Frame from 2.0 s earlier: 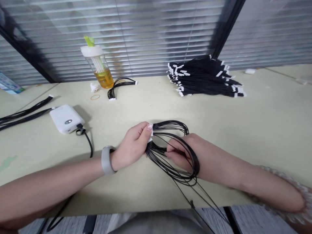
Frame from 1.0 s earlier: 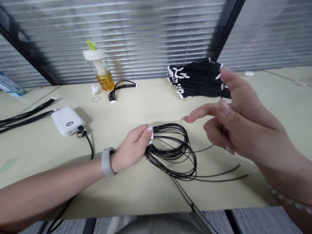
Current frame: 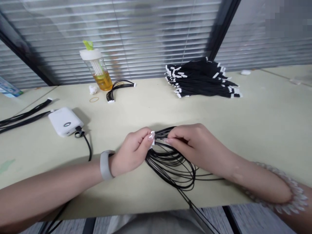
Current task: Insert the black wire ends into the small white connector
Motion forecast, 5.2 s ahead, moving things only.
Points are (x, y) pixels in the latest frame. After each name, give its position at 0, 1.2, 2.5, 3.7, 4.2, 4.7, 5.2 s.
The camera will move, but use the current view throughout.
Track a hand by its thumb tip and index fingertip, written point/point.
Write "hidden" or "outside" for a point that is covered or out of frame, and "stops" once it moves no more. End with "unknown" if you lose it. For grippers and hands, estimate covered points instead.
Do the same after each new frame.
black wire bundle with white connectors: (170, 156) (168, 153) (170, 152) (171, 153) (171, 152) (170, 150) (168, 149)
left hand: (153, 135)/(147, 146) (152, 129)/(146, 142) (151, 129)/(146, 141) (153, 130)/(146, 142) (153, 129)/(147, 141) (151, 127)/(144, 140) (151, 127)/(145, 141)
right hand: (167, 139)/(175, 149) (170, 136)/(173, 134) (160, 159)/(175, 168) (161, 155)/(168, 164) (161, 154)/(168, 162) (172, 150)/(173, 154) (204, 102)/(204, 101)

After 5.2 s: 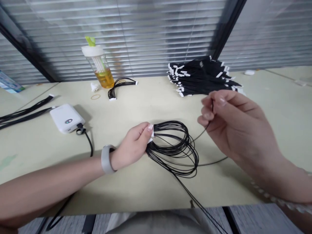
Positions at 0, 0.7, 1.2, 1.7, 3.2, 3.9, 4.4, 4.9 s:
right hand: (211, 100)/(211, 99) (173, 131)/(174, 138) (173, 133)/(172, 138) (175, 138)/(172, 142) (170, 144)/(177, 136) (163, 164)/(175, 172) (165, 161)/(177, 168) (178, 154)/(180, 158)

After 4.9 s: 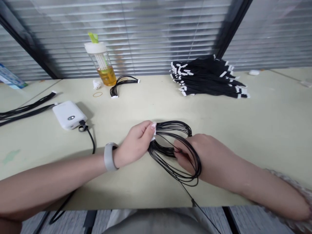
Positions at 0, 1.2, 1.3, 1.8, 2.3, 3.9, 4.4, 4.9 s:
black wire bundle with white connectors: (174, 150) (173, 151) (173, 151) (173, 151) (172, 152) (168, 131) (167, 129) (165, 121)
left hand: (157, 124)/(150, 137) (158, 126)/(152, 139) (158, 126)/(152, 139) (157, 126)/(152, 140) (157, 126)/(152, 139) (146, 113)/(145, 128) (147, 111)/(147, 126) (143, 109)/(144, 123)
right hand: (181, 153)/(182, 157) (176, 133)/(180, 142) (175, 134)/(181, 144) (176, 135)/(182, 145) (175, 137)/(181, 147) (182, 157)/(185, 166) (186, 148)/(192, 157) (204, 112)/(196, 108)

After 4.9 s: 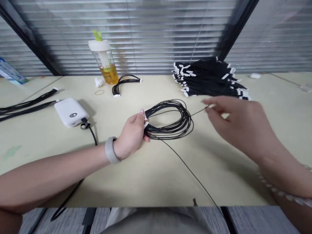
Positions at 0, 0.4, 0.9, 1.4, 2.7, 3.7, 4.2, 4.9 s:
black wire bundle with white connectors: (168, 121) (169, 129) (173, 141) (170, 133) (170, 139) (174, 155) (174, 157) (175, 161)
left hand: (147, 108)/(148, 122) (148, 111)/(149, 126) (154, 119)/(151, 134) (149, 112)/(146, 128) (152, 114)/(149, 130) (158, 130)/(152, 142) (160, 131)/(153, 144) (162, 133)/(154, 144)
right hand: (208, 113)/(200, 109) (212, 119)/(204, 94) (192, 117)/(196, 128) (205, 108)/(201, 118) (207, 114)/(208, 126) (178, 137)/(182, 148) (176, 144)/(175, 150) (175, 144)/(175, 151)

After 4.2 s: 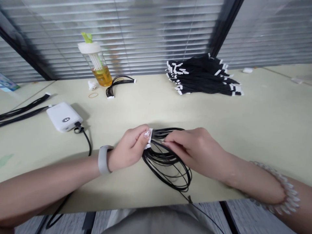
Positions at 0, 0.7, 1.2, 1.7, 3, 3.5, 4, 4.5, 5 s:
black wire bundle with white connectors: (167, 157) (168, 160) (166, 140) (165, 140) (161, 134) (161, 132) (160, 137) (162, 136) (164, 145)
left hand: (151, 131)/(146, 144) (154, 133)/(147, 144) (147, 118)/(147, 133) (143, 117)/(143, 132) (141, 115)/(140, 129) (140, 114)/(141, 128) (142, 115)/(139, 129) (141, 116)/(139, 131) (146, 126)/(142, 139)
right hand: (168, 143)/(168, 149) (167, 144)/(169, 150) (175, 129)/(171, 131) (176, 132)/(172, 130) (175, 149)/(180, 153) (173, 140)/(182, 141) (173, 160)/(174, 168) (220, 116)/(213, 95) (172, 134)/(174, 142)

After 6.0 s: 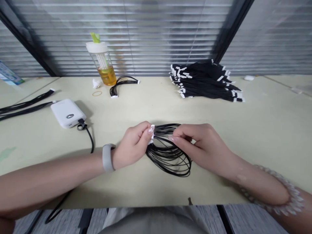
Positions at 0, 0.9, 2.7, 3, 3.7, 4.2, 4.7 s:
black wire bundle with white connectors: (169, 150) (174, 160) (187, 188) stops
left hand: (154, 128)/(150, 140) (159, 135)/(152, 146) (166, 168)/(160, 168) (167, 167)/(160, 168) (167, 167)/(160, 166) stops
right hand: (174, 138)/(178, 148) (175, 130)/(178, 142) (188, 142)/(206, 143) (193, 167)/(195, 173) (182, 144)/(184, 149) (186, 159)/(187, 163) (184, 162)/(184, 172)

